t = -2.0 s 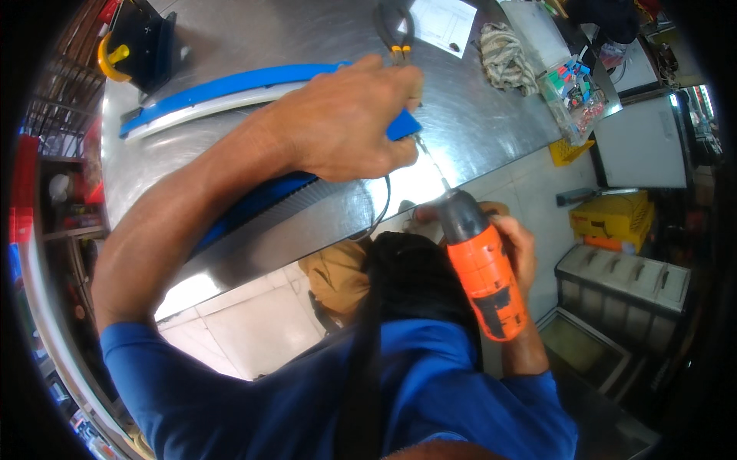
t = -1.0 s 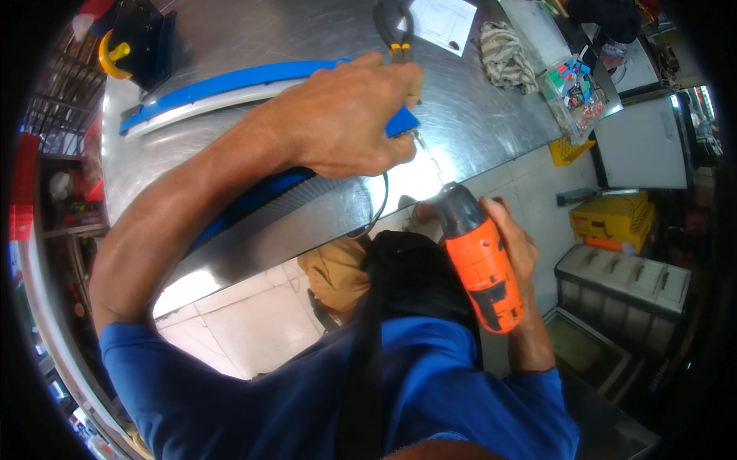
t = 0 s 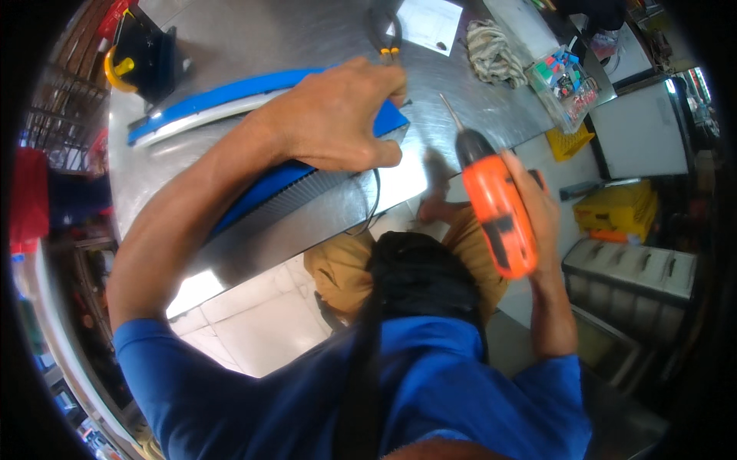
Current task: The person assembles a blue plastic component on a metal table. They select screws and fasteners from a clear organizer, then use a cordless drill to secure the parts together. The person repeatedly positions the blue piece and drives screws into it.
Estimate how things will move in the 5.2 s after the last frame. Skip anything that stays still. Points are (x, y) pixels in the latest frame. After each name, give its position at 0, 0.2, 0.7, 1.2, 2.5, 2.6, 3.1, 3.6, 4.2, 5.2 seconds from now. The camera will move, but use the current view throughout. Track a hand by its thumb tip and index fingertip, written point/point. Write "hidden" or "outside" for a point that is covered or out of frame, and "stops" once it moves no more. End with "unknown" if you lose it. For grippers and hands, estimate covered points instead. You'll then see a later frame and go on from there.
orange and black cordless drill: (495, 201) (474, 157) (451, 99) (462, 98) (444, 94) (469, 92) stops
blue heat sealer: (282, 176) (283, 171) (290, 167) (293, 162) (281, 169) (268, 180) (252, 161) (273, 153) (232, 163) (300, 133)
left hand: (382, 144)/(385, 101) (384, 133)/(381, 106) (398, 99)/(387, 97) (399, 88)/(393, 88) (372, 96)/(361, 55) (294, 130)/(272, 62) (166, 276)/(123, 210) (159, 293)/(129, 232) (124, 275)/(90, 254) (520, 193)/(519, 177)
right hand: (482, 207)/(502, 151) (477, 169)/(474, 105) (463, 123)/(452, 74) (395, 147)/(399, 137) (421, 136)/(419, 83) (381, 153)/(370, 77) (216, 238)/(208, 178) (210, 252)/(178, 202) (378, 147)/(380, 78) (561, 115)/(561, 103)

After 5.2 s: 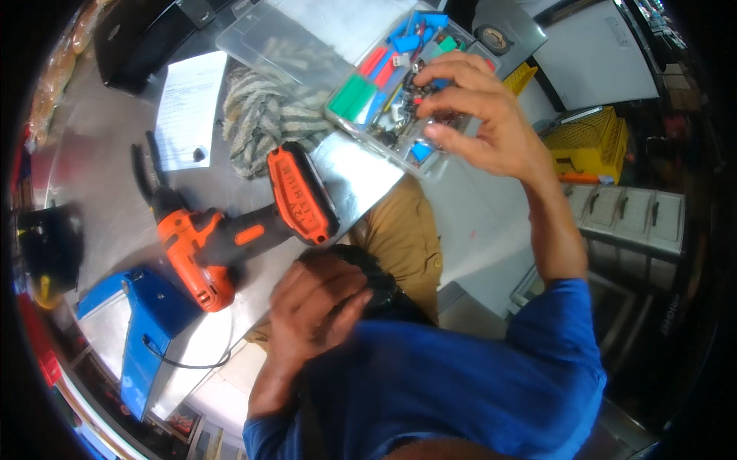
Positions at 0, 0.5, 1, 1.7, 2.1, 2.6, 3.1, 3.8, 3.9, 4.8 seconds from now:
left hand: (367, 290)/(356, 277) (366, 296)/(357, 281) (366, 297)/(356, 279) (357, 281)/(342, 263) (357, 280)/(343, 263) (358, 284)/(344, 265) (356, 285)/(340, 266) (352, 290)/(336, 271) stops
right hand: (432, 134)/(429, 111) (440, 129)/(417, 106) (427, 111)/(418, 95) (439, 119)/(417, 111) (437, 110)/(422, 99) (432, 105)/(423, 91) (441, 91)/(427, 75) (447, 71)/(437, 60) (445, 71)/(439, 60) (466, 78)/(447, 67)

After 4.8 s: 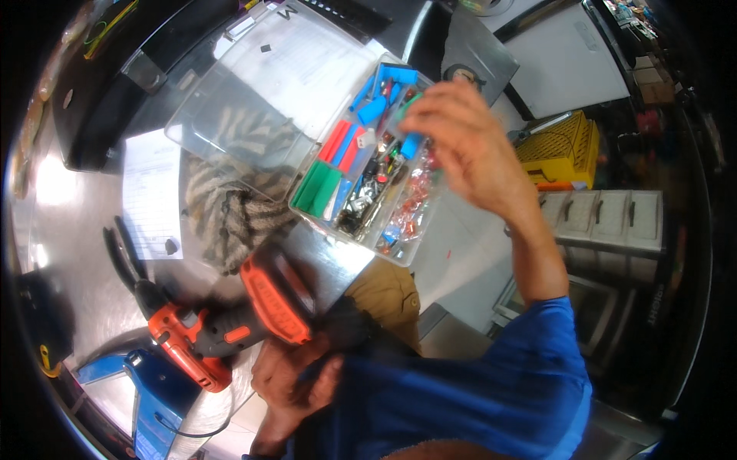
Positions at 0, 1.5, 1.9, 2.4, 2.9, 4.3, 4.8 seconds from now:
small clear bag of parts: (409, 205) (409, 205) (400, 201) (395, 204) (373, 175) (397, 163) (404, 158)
small red plastic piece: hidden hidden hidden hidden hidden (444, 159) (452, 144)
left hand: (338, 356)/(319, 340) (327, 346)/(311, 338) (389, 348)/(381, 338) (394, 308)/(398, 244) (359, 237)/(376, 176) (369, 273)/(373, 234) (371, 262)/(400, 212)
right hand: (435, 132)/(414, 124) (436, 208)/(427, 179) (424, 185)/(416, 170) (424, 212)/(415, 190) (406, 149)/(400, 133) (436, 176)/(448, 153) (430, 162)/(441, 151)

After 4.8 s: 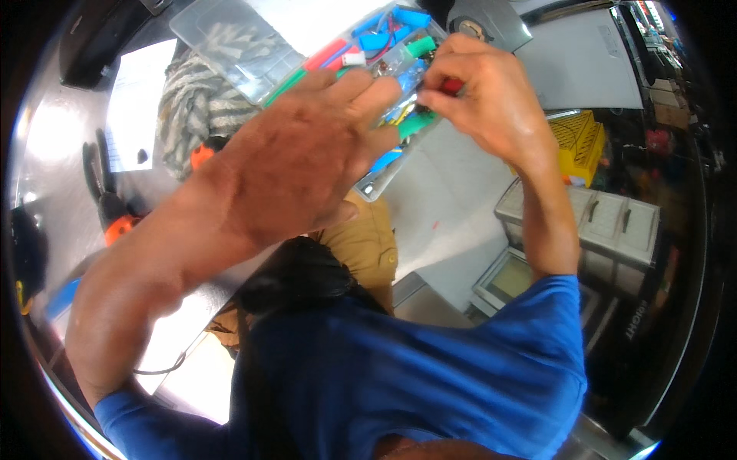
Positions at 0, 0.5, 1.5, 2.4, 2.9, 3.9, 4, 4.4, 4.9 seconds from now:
small clear bag of parts: (398, 90) (390, 94) hidden hidden hidden (328, 146) (328, 146) (328, 146) hidden
small red plastic piece: (451, 85) (448, 86) (442, 89) (472, 75) (465, 84) (461, 89) (462, 89) (449, 98) (453, 95)
small silver screw: hidden hidden hidden hidden hidden hidden hidden (442, 84) (439, 102)
left hand: (348, 194)/(385, 140) (322, 186)/(353, 158) (394, 130)/(409, 110) (408, 116)/(430, 91) (414, 104)/(426, 90) (420, 95)/(422, 91) (422, 97)/(423, 91) (437, 87)/(426, 77) (425, 79)/(424, 84)
right hand: (426, 99)/(438, 91) (411, 142)/(410, 128) (449, 100)/(448, 77) (483, 77)/(468, 62) (471, 87)/(464, 72) (469, 95)/(464, 75) (469, 95)/(464, 75) (457, 106)/(457, 83) (446, 145)/(465, 98)

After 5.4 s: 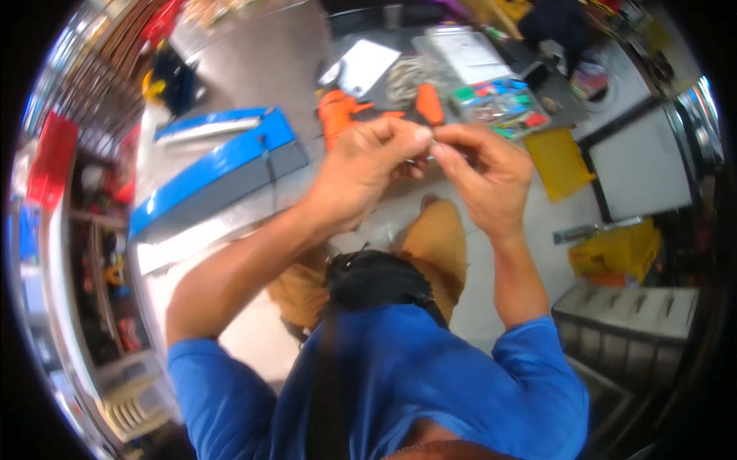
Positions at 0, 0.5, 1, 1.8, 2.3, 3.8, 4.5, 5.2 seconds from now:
blue heat sealer: (219, 172) (201, 187) (212, 189) (212, 187) (189, 198) (209, 188) (209, 183) (220, 171)
small silver screw: (432, 140) (326, 167) (316, 179) (315, 180) hidden (230, 238) (232, 233) (247, 226)
left hand: (421, 131)/(425, 147) (265, 173)/(254, 114) (277, 183)/(266, 124) (284, 182)/(287, 115) (283, 170)/(282, 111) (249, 223)/(202, 193) (254, 218)/(206, 187) (259, 214)/(210, 185)
right hand: (434, 152)/(437, 134) (330, 174)/(333, 166) (322, 186)/(321, 179) (322, 186)/(321, 180) (323, 171)/(320, 167) (238, 240)/(231, 233) (238, 236)/(233, 230) (372, 113)/(354, 80)

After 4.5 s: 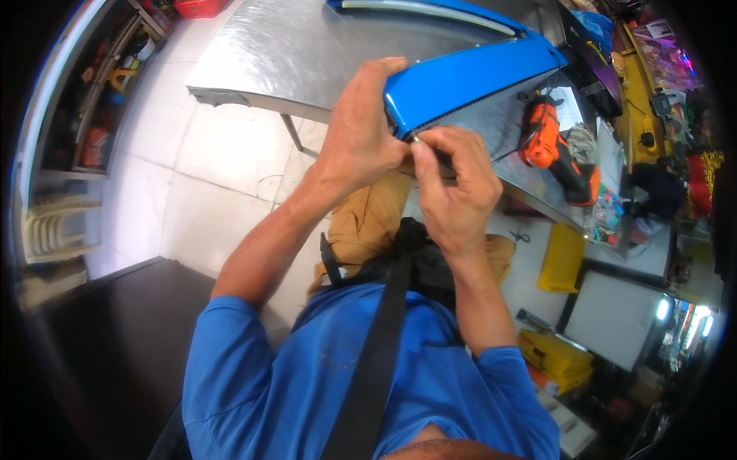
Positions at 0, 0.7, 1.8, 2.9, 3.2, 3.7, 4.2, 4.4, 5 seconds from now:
orange and black cordless drill: (556, 152) (556, 152) (470, 253) (482, 245) (485, 246) (483, 244) (479, 244) stops
left hand: (415, 135)/(403, 62) (435, 141)/(403, 63) (427, 129)/(407, 55) stops
right hand: (416, 146)/(426, 139) (568, 155)/(578, 123) (443, 254)/(454, 238) (449, 247)/(460, 232) (455, 246)/(462, 236) (446, 247)/(457, 230) (448, 248)/(457, 232) (446, 241)/(456, 232) (449, 235)/(457, 230)

